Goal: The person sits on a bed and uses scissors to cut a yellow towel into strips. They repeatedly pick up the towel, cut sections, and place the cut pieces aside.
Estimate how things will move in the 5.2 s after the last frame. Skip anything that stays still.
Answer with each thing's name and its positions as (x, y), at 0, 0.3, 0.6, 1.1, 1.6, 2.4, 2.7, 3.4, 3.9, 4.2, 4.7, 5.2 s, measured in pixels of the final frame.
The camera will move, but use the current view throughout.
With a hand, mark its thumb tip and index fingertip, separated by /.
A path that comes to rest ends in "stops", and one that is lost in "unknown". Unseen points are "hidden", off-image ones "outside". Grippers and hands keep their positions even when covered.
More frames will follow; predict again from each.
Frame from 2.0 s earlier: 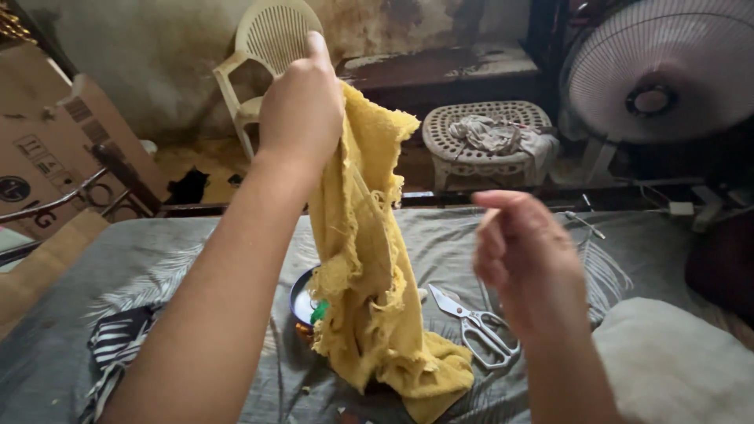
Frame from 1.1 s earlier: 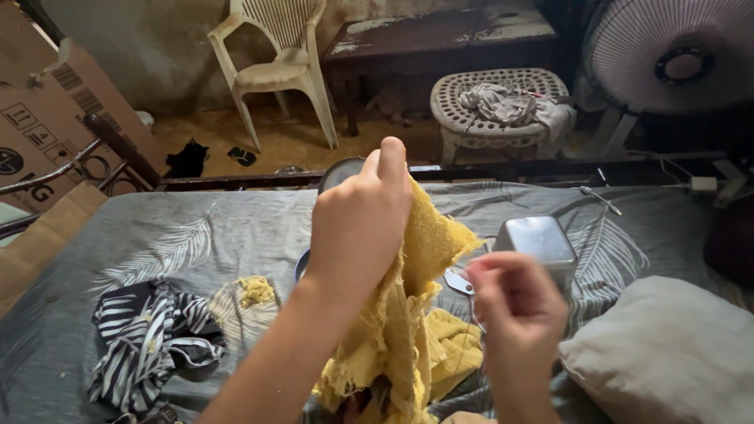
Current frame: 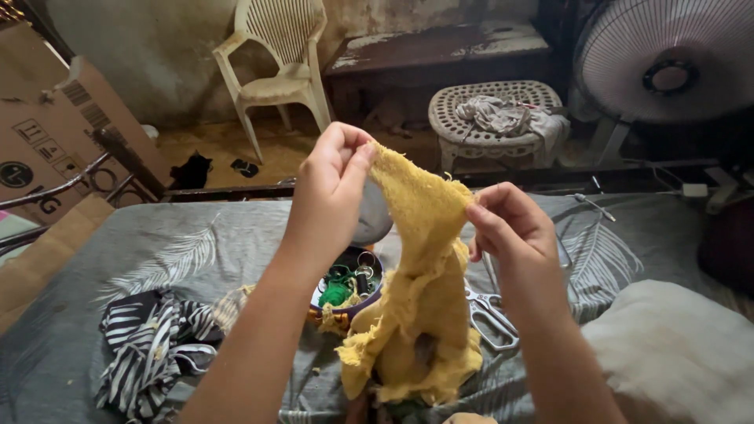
frayed yellow towel: (415, 283) (398, 326) (372, 370) (359, 398) (374, 402) (414, 412) (399, 415) (375, 318) (398, 211) (385, 348) outside outside
left hand: (371, 145)/(372, 150) (361, 207)/(367, 210) (329, 298)/(337, 291) (303, 345)/(309, 335) (360, 346)/(353, 335) (382, 385)/(372, 373) (383, 381)/(381, 363) (401, 158)/(418, 135) outside (358, 286)/(349, 181) outside outside
right hand: (473, 215)/(471, 219) (447, 293)/(450, 293) (421, 380)/(426, 373) (396, 417)/(404, 409) outside/(416, 360) (452, 410)/(455, 408) (426, 342)/(399, 341) (439, 265)/(439, 245) (383, 17)/(379, 7) (412, 240)/(403, 216) outside outside

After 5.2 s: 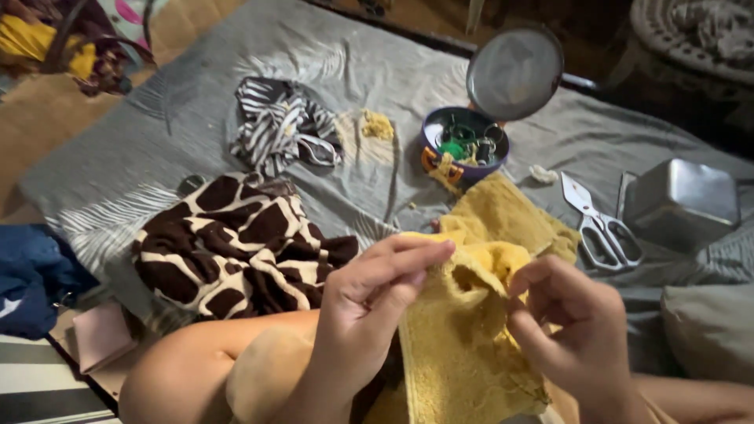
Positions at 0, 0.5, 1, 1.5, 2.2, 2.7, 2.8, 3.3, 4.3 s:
frayed yellow towel: (465, 336) (468, 315) (478, 328) (486, 332) (491, 332) (492, 331) (494, 329) (501, 319) (507, 322)
left hand: (420, 284)/(442, 251) (481, 234)/(494, 196) (486, 254)/(499, 211) (472, 261)/(494, 228) (478, 255)/(487, 243) (477, 251)/(487, 237) (475, 253)/(486, 238) (469, 264)/(480, 237) (435, 289)/(443, 261)
right hand: (515, 311)/(516, 298) (512, 286)/(532, 242) (507, 288)/(520, 270) (514, 310)/(532, 301) (528, 310)/(540, 296) (505, 325)/(512, 295) (507, 326)/(518, 311) (507, 315)/(523, 287) (539, 333)/(561, 332)

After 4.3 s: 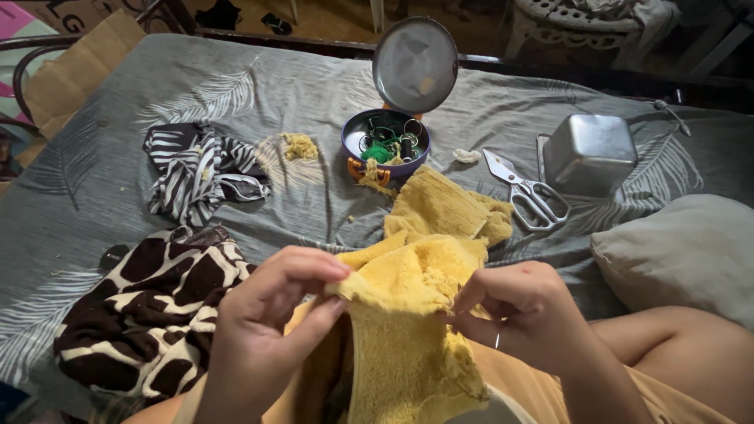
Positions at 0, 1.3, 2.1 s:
frayed yellow towel: (412, 324) (401, 341) (405, 338)
left hand: (334, 313)/(333, 283) (356, 420)/(362, 399) (366, 406)/(358, 360)
right hand: (450, 323)/(467, 316) (486, 403)/(494, 396) (491, 389)/(507, 383)

